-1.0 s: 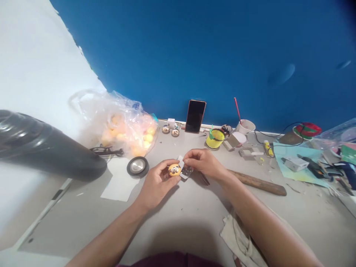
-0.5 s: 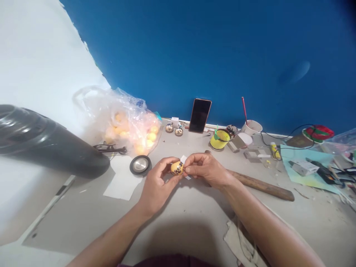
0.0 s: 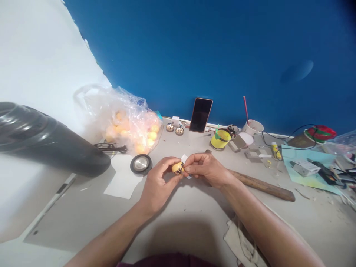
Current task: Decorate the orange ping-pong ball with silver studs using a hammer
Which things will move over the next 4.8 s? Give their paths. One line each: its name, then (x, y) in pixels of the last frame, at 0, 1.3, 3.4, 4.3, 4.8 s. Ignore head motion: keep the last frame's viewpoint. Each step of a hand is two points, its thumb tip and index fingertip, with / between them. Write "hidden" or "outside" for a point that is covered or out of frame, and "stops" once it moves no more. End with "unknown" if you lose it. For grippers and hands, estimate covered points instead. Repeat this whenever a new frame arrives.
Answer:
claw hammer with wooden handle: (246, 180) (246, 180) (238, 182) (251, 180) (252, 181)
left hand: (182, 174)/(181, 164) (187, 177)/(183, 168) (181, 175)/(181, 168) (174, 160)/(178, 161) (175, 161)/(178, 162)
right hand: (183, 169)/(185, 169) (184, 175)/(188, 171) (196, 171)/(185, 168) (217, 165)/(217, 161) (193, 168)/(193, 168)

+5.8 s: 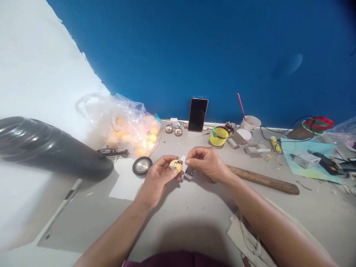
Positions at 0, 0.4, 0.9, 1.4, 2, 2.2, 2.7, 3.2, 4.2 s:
claw hammer with wooden handle: (250, 176) (250, 176) (250, 176) (250, 176) (250, 176) (250, 176) (250, 176) (250, 176) (230, 154)
right hand: (184, 161)/(187, 163) (186, 159)/(188, 165) (183, 165)/(183, 164) (182, 165)/(183, 166) (182, 166)/(183, 167) (182, 166)/(183, 167) (180, 169)/(184, 167) (187, 160)/(191, 164) (212, 149)/(201, 147)

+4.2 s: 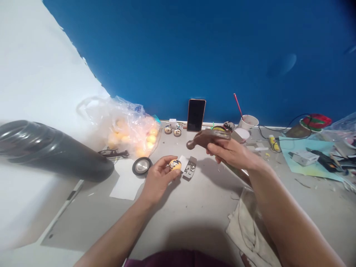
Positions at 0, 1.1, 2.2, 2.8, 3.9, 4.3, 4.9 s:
orange ping-pong ball with silver studs: (175, 165) (174, 164) (174, 168) (175, 167) (172, 177) (174, 171) (178, 159)
claw hammer with wooden handle: (225, 152) (224, 156) (247, 173) stops
left hand: (182, 169)/(177, 160) (182, 170)/(176, 160) (180, 168)/(178, 162) (180, 168)/(179, 165) (181, 166)/(179, 173) (183, 156)/(183, 165) (185, 163)/(183, 153)
right hand: (210, 148)/(199, 146) (194, 159)/(179, 155) (212, 162)/(213, 160) (192, 168)/(191, 170) (181, 168)/(175, 167) (188, 163)/(188, 164) (186, 158)/(188, 160)

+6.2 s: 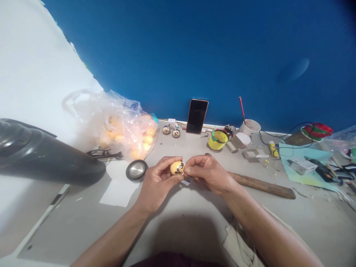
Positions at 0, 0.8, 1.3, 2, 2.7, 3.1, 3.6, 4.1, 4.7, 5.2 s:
orange ping-pong ball with silver studs: (177, 168) (177, 167) (177, 170) (177, 171) (181, 174) (183, 173) (177, 171) (178, 168) (176, 172) (174, 170)
claw hammer with wooden handle: (247, 182) (247, 182) (247, 182) (247, 182) (247, 182) (247, 182) (247, 180) (241, 161) (244, 182) (242, 166)
right hand: (184, 171)/(186, 172) (186, 171)/(187, 173) (184, 173)/(185, 174) (184, 174)/(186, 174) (185, 176)/(190, 172) (199, 162)/(204, 166) (215, 179)/(215, 170) (214, 158)/(198, 153) (204, 171)/(189, 164) (212, 158)/(199, 152)

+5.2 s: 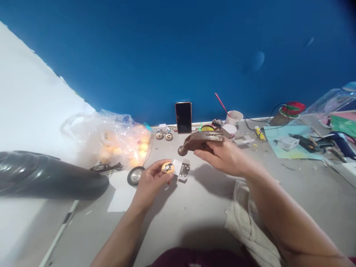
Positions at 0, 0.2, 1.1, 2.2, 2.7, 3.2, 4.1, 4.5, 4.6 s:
orange ping-pong ball with silver studs: (168, 168) (164, 170) (162, 169) (185, 189) (165, 171) (169, 165) (165, 166) stops
claw hammer with wooden handle: (218, 151) (222, 154) (233, 163) stops
left hand: (174, 172)/(172, 163) (169, 169)/(169, 164) (161, 164)/(167, 163) (193, 194)/(196, 191) (169, 169)/(170, 165) (172, 165)/(173, 157) (166, 161)/(169, 163) (170, 162)/(171, 165) (171, 162)/(171, 165)

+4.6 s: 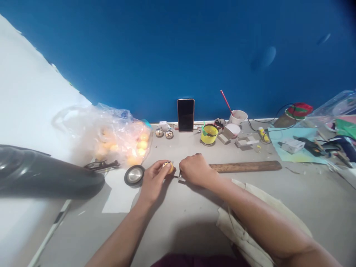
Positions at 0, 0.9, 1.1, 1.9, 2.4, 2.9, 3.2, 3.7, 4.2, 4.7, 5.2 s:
left hand: (172, 162)/(172, 165) (172, 163)/(172, 165) (171, 163)/(172, 164) (166, 161)/(165, 158) (172, 166)/(166, 158) (170, 167)/(168, 157) (172, 168)/(167, 160) (172, 167)/(168, 159) (171, 167)/(165, 158) (170, 167)/(166, 160) (170, 169)/(166, 161)
right hand: (185, 170)/(185, 170) (186, 168)/(186, 169) (181, 168)/(185, 166) (180, 170)/(185, 168) (174, 165)/(182, 164) (179, 152)/(182, 156) (181, 158)/(179, 158) (184, 151)/(185, 152) (177, 161)/(177, 160) (174, 164)/(174, 164) (172, 164)/(174, 164)

